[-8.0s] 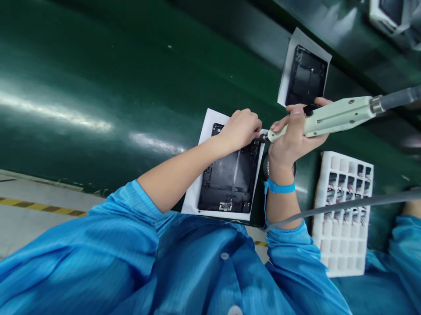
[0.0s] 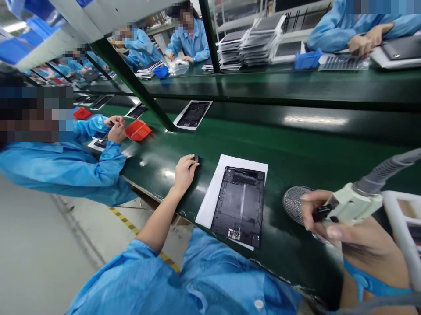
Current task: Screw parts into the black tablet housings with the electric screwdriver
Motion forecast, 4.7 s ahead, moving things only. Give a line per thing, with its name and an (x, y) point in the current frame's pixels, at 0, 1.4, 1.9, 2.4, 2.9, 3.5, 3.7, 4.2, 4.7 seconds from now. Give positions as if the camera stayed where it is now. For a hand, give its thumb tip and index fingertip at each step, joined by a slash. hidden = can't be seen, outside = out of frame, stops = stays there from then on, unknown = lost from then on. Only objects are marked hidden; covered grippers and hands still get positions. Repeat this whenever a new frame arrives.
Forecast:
pale green electric screwdriver: hidden (357, 187) (355, 186) (359, 186) (374, 188) (357, 183) (359, 184) (334, 150) (297, 147)
left hand: (196, 163)/(196, 166) (263, 172)/(264, 175) (264, 178)/(262, 182) (262, 179)/(260, 184) (261, 170)/(259, 173) (267, 170)/(264, 174) stops

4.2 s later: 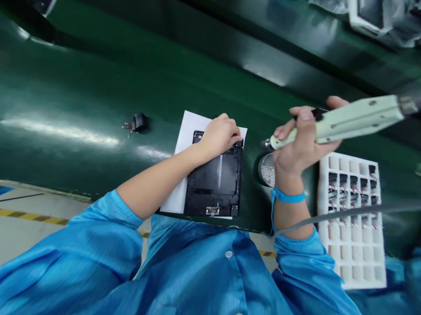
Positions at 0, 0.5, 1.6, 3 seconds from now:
pale green electric screwdriver: (345, 123) (298, 113) (348, 144) (368, 144)
right hand: (304, 116)/(324, 103) (270, 110)/(281, 97) (321, 132)/(339, 128) (326, 124)/(353, 110)

